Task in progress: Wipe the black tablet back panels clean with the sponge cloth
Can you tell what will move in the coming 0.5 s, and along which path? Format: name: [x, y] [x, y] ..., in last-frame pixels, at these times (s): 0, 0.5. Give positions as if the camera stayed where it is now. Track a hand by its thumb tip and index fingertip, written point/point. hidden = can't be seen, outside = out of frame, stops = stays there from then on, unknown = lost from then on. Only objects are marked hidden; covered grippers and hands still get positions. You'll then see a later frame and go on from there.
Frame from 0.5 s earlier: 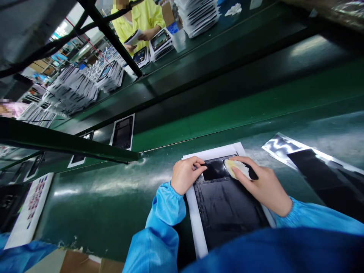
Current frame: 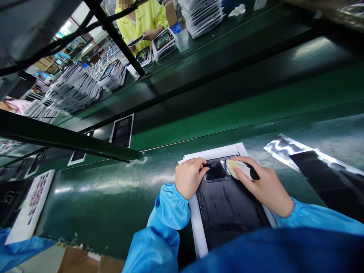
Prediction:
left hand: [206, 167]/[205, 163] [201, 177]/[208, 167]

